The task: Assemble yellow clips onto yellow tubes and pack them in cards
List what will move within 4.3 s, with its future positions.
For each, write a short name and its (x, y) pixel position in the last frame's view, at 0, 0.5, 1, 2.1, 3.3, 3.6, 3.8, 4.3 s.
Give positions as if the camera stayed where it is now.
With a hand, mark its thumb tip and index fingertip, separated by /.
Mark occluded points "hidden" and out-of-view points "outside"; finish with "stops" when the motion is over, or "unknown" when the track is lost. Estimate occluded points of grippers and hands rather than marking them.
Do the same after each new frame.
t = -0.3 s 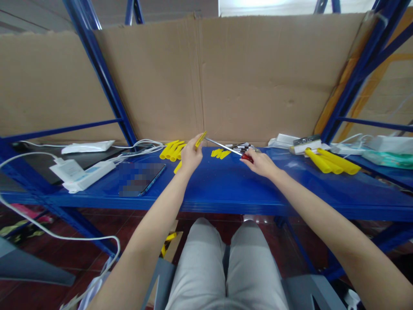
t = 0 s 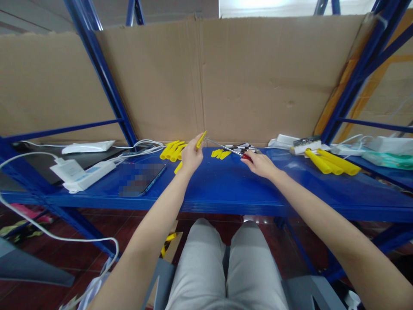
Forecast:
yellow tube with clip head: (192, 150) (193, 150) (193, 151) (192, 151) (192, 152) (191, 155) (190, 162) (193, 167)
left hand: (203, 142)/(203, 133) (202, 143)/(204, 134) (202, 143)/(204, 135) (201, 144)/(204, 135) (201, 144)/(204, 135) (202, 147)/(205, 138) (203, 154)/(206, 146) (208, 165)/(210, 155)

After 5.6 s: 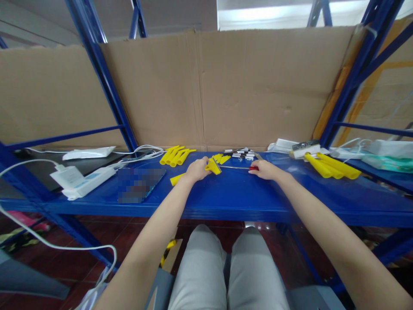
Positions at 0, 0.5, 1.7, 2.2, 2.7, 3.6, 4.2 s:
left hand: (210, 172)/(209, 163) (211, 173)/(210, 164) (212, 173)/(214, 163) (213, 174)/(215, 163) (213, 174)/(215, 164) (213, 174)/(216, 164) (213, 173)/(219, 167)
right hand: (249, 170)/(250, 172) (252, 170)/(252, 171) (243, 161)/(241, 162) unknown

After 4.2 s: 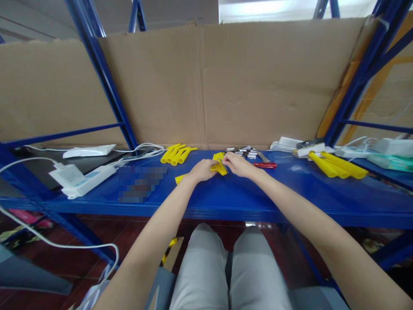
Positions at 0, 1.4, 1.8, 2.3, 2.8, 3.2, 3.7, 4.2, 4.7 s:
yellow tube with clip head: (201, 174) (201, 173) (201, 172) (208, 172) (212, 173) stops
left hand: (215, 171)/(221, 165) (216, 170)/(220, 162) (216, 169)/(221, 163) (221, 173)/(227, 161) (219, 172)/(231, 166) stops
right hand: (224, 161)/(224, 164) (228, 165)/(219, 170) (226, 159)/(220, 157) (226, 164)/(224, 159) (229, 164)/(226, 158) (229, 165)/(226, 159) (247, 153)/(245, 154) (264, 157)/(265, 159) (258, 159)/(256, 158)

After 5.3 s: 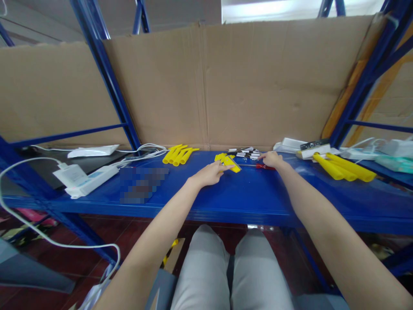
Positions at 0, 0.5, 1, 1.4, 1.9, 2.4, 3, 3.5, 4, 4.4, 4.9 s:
yellow tube with clip head: (214, 172) (214, 172) (214, 172) (214, 172) (214, 173) (214, 173) (213, 172) (214, 172) (215, 166) (228, 175) (227, 178)
left hand: (222, 172)/(234, 166) (222, 172)/(234, 167) (222, 172)/(232, 166) (222, 172)/(233, 167) (222, 172)/(233, 167) (222, 172)/(233, 167) (222, 172)/(232, 166) (222, 171)/(233, 166) (225, 166)/(234, 157) (234, 164)/(233, 153) (234, 167)/(235, 157)

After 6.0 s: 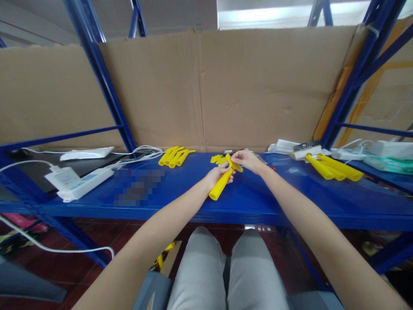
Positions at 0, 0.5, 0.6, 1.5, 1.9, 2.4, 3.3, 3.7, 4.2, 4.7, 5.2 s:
yellow tube with clip head: (223, 181) (223, 181) (223, 181) (223, 181) (223, 181) (221, 181) (219, 183) (218, 182) (213, 175) (212, 174) (214, 178)
red-handled screwdriver: (249, 168) (249, 168) (249, 168) (249, 168) (249, 168) (249, 168) (249, 168) (250, 167) (251, 167) (255, 153) (255, 155)
left hand: (230, 169)/(232, 161) (230, 169)/(232, 161) (230, 169)/(232, 161) (231, 169)/(233, 160) (233, 171)/(233, 161) (233, 170)/(234, 162) (230, 172)/(231, 165) (227, 171)/(227, 164) (218, 162)/(218, 153) (215, 162)/(212, 153) (218, 166)/(215, 158)
right hand: (229, 160)/(233, 160) (230, 160)/(233, 161) (230, 160)/(233, 160) (230, 160)/(232, 159) (231, 162)/(234, 159) (228, 162)/(233, 160) (229, 165)/(226, 162) (246, 170)/(248, 167) (251, 171)/(253, 171) (255, 156)/(255, 156) (258, 157)/(259, 156)

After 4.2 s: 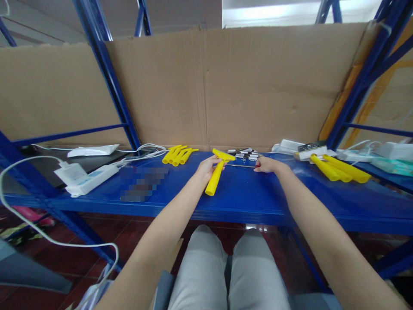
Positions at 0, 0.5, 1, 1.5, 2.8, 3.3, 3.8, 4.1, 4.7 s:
yellow tube with clip head: (216, 174) (216, 173) (217, 177) (218, 178) (218, 178) (216, 177) (213, 173) (207, 166) (200, 160)
red-handled screwdriver: (254, 166) (258, 152) (259, 154) (259, 155) (256, 151) (254, 146) (253, 146) (251, 147) (246, 151)
left hand: (222, 161)/(221, 152) (219, 161)/(216, 152) (221, 165)/(218, 157) (223, 166)/(220, 158) (222, 165)/(218, 157) (221, 163)/(218, 155) (218, 158)/(217, 151) (213, 151)/(212, 144) (208, 147)/(207, 140)
right hand: (254, 170)/(256, 171) (259, 156)/(259, 155) (262, 157)/(263, 155) (261, 158)/(261, 156) (260, 152)/(257, 151) (259, 147)/(252, 146) (256, 147)/(253, 146) (254, 148)/(252, 150) (247, 157)/(250, 152)

